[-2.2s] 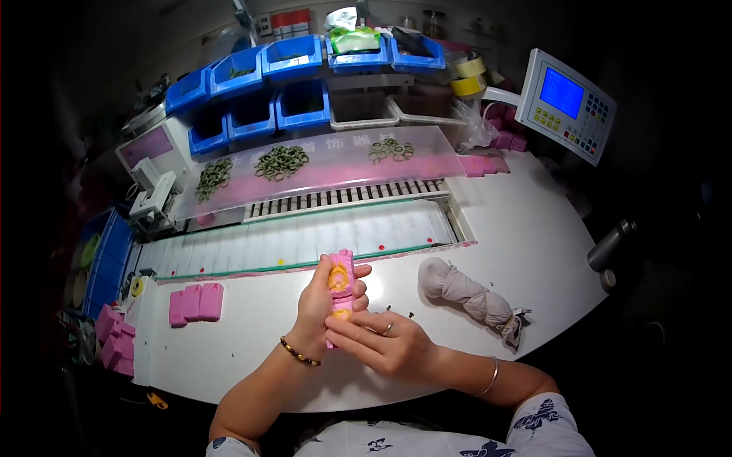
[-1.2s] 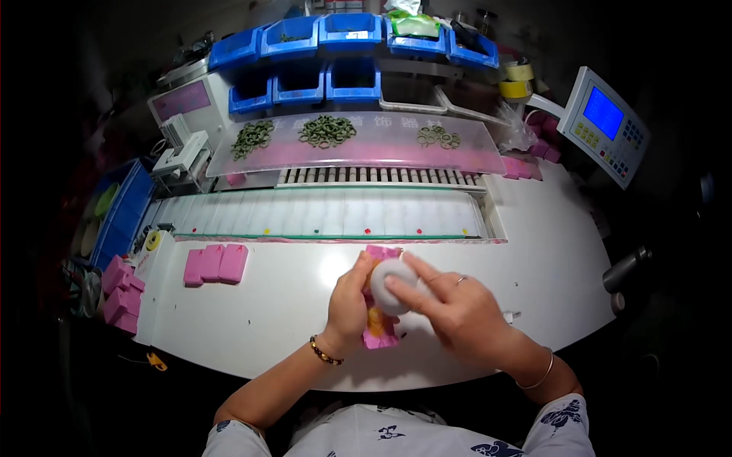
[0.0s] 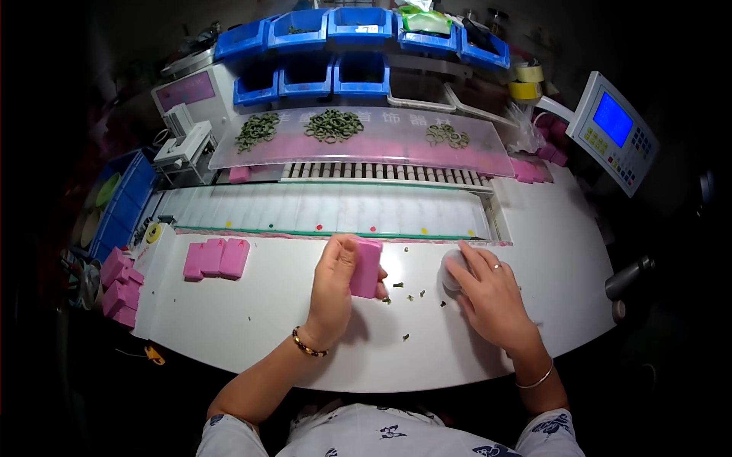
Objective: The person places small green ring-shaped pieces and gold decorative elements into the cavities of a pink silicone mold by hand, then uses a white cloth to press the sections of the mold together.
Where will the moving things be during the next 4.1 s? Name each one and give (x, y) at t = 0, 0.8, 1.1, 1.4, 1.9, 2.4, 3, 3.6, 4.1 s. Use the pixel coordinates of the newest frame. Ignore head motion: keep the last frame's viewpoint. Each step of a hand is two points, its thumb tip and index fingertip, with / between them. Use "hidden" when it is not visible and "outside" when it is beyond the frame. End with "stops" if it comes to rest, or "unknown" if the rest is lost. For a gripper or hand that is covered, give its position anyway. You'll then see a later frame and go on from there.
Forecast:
pink silicone mold: (365, 268) (336, 263) (212, 206) (219, 198) (184, 198) (184, 198) (184, 198) (184, 198) hidden
pink silicone mold: (234, 258) (234, 258) (234, 258) (234, 258) (234, 258) (234, 258) (312, 283) (439, 303) (431, 275)
white cloth pouch: (463, 281) (485, 295) stops
left hand: (343, 237)/(366, 249) (346, 289)/(350, 258) (242, 216)/(227, 203) (242, 184)/(226, 178) (244, 162)/(243, 156) (262, 187)/(254, 176) (317, 307)/(326, 248) (439, 338)/(450, 273) (422, 298)/(419, 257)
right hand: (468, 290)/(452, 259) (398, 277)/(399, 243) (436, 306)/(438, 272) (460, 335)/(464, 311) (475, 352)/(476, 340) (474, 350)/(475, 338) (405, 338)/(407, 305) (429, 324)/(443, 281) (453, 285)/(458, 246)

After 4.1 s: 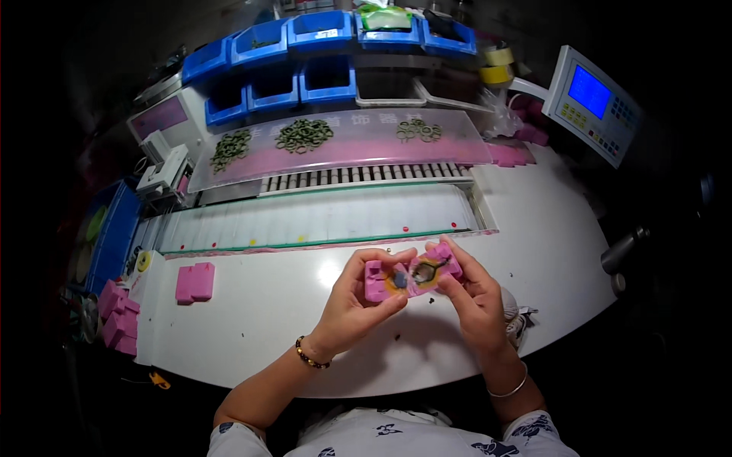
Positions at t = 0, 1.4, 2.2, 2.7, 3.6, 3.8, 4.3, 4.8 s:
pink silicone mold: (412, 275) (375, 306) (375, 313) (380, 329) (384, 328) (382, 328) (389, 323) (388, 312)
green wax ring: (426, 272) (370, 306) (367, 313) (419, 251) (389, 278) stops
left hand: (406, 299)/(399, 258) (350, 258)/(363, 262) (350, 260)/(366, 262) (372, 257)/(388, 270) (394, 282)/(396, 282) (389, 277)/(394, 279) (399, 295)/(398, 287) (388, 285)/(385, 276)
right hand: (438, 282)/(440, 241) (377, 313)/(376, 301) (383, 323)/(374, 308) (432, 246)/(421, 246) (408, 283)/(403, 266) (411, 287)/(413, 275) (416, 295)/(411, 299) (402, 283)/(401, 273)

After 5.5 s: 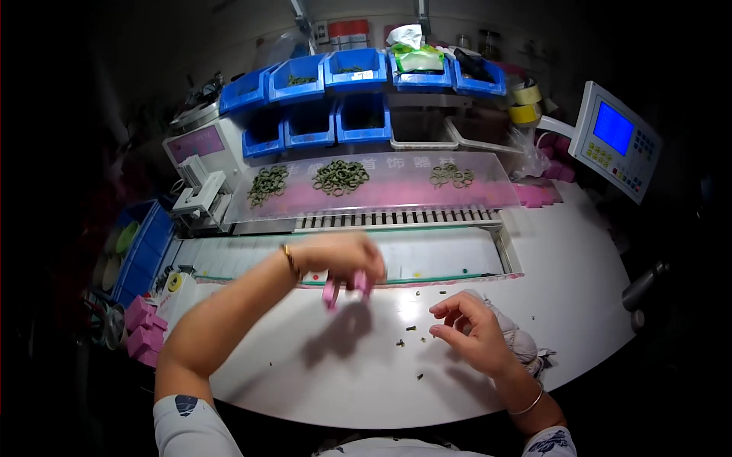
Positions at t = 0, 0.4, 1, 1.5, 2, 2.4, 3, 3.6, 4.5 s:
pink silicone mold: (345, 288) (434, 291) (408, 315) (404, 334) (390, 330) (388, 328) (408, 324) (401, 332) (231, 250)
white cloth pouch: (511, 334) (511, 334) (511, 334) (477, 307) (445, 324) (438, 341) (501, 334) stops
left hand: (378, 276)/(373, 281) (448, 244)/(453, 257) (391, 275)/(436, 297) (389, 290)/(425, 299) (368, 294)/(405, 299) (360, 307)/(382, 294) (382, 312)/(400, 307) (371, 347)/(385, 325) (236, 249)/(224, 251)
right hand: (434, 330)/(436, 312) (442, 331)/(449, 307) (418, 374)/(400, 360) (495, 322)/(475, 289) (467, 343)/(434, 314) (460, 359)/(424, 335) (416, 339)/(417, 311) (413, 331)/(406, 311) (429, 363)/(425, 333)

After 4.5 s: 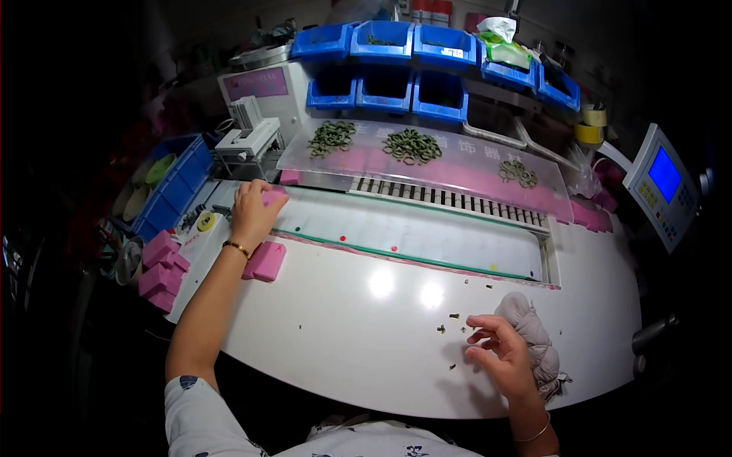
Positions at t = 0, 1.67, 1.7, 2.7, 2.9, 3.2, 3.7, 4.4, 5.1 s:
pink silicone mold: (272, 199) (241, 196) (241, 196) (241, 196) (241, 196) hidden hidden hidden hidden
pink silicone mold: (270, 260) (431, 331) (432, 332) (429, 335) (436, 333) (429, 331) (443, 310) (456, 281) (460, 309)
green wax ring: hidden hidden hidden hidden hidden hidden hidden (476, 282) (465, 307)
left hand: (284, 198)/(269, 198) (322, 165)/(320, 153) (324, 165)/(324, 153) (284, 170)/(278, 166) (313, 166)/(312, 162) (311, 162)/(310, 157) (404, 318)/(420, 248) (459, 294)/(454, 260) (459, 293)/(459, 286)
right hand: (467, 354)/(470, 323) (429, 346)/(441, 306) (429, 347)/(441, 307) (424, 353)/(438, 310) (430, 349)/(445, 308) (424, 349)/(438, 309) (437, 328)/(458, 293) (480, 293)/(491, 252) (478, 302)/(480, 277)

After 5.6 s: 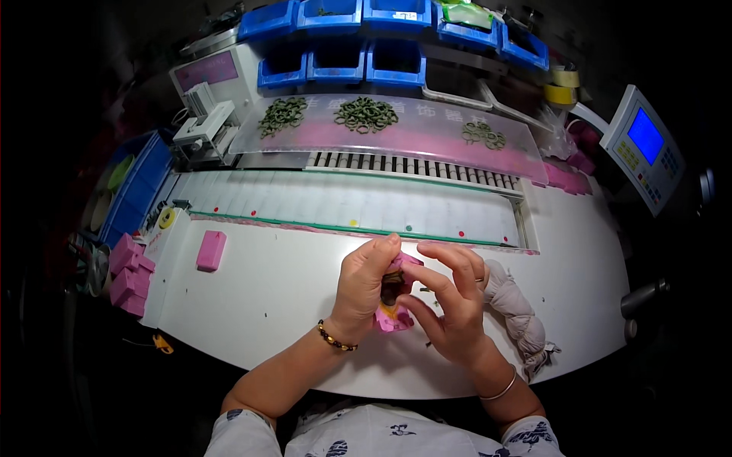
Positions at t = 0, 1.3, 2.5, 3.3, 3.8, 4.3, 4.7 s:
pink silicone mold: (396, 294) (402, 313) (422, 299) (497, 256) (476, 283) (426, 289) (423, 295)
white cloth pouch: (515, 311) (515, 311) (515, 311) (515, 311) (515, 311) (495, 292) (507, 271)
green wax ring: (392, 286) (419, 254) (422, 265) hidden hidden hidden hidden
left hand: (386, 235)/(401, 264) (419, 268)/(423, 276) (415, 272)/(416, 265) (489, 213)/(492, 222) (429, 234)/(464, 263) (405, 232)/(444, 256) (403, 242)/(438, 256)
right hand: (401, 303)/(411, 261) (433, 288)/(436, 283) (437, 286)/(447, 260) (470, 302)/(489, 270) (442, 320)/(435, 301) (498, 314)/(497, 275) (503, 300)/(489, 268)

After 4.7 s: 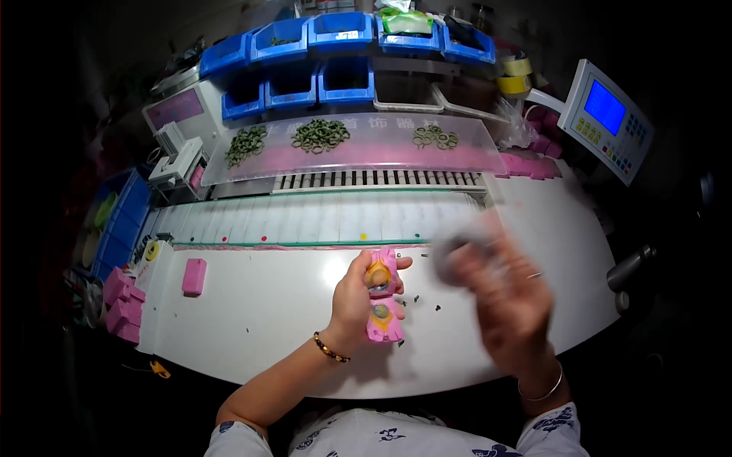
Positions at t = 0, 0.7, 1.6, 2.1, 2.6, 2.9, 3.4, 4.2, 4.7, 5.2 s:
pink silicone mold: (383, 295) (353, 289) (393, 281) (315, 219) (270, 206) stops
pink silicone mold: (194, 276) (194, 276) (194, 276) (194, 276) (194, 276) (217, 274) (374, 284) (387, 271) (347, 298) (347, 291)
white cloth pouch: (471, 265) (421, 308) (483, 305) stops
left hand: (369, 249)/(406, 259) (327, 249)/(363, 243) (384, 287)/(376, 269) (330, 230)/(314, 214) (262, 227)/(236, 205) (234, 279)/(211, 257) (393, 310)/(392, 241) (389, 273)/(386, 261) (353, 259)/(358, 271) (340, 249)/(342, 255)
right hand: (468, 293)/(443, 263) (442, 330)/(404, 301) (403, 293)/(409, 271) (391, 273)/(399, 235) (399, 280)/(405, 239) (378, 295)/(381, 252) (378, 310)/(382, 266) (406, 268)/(393, 242) (371, 303)/(372, 261) (369, 309)/(369, 300)

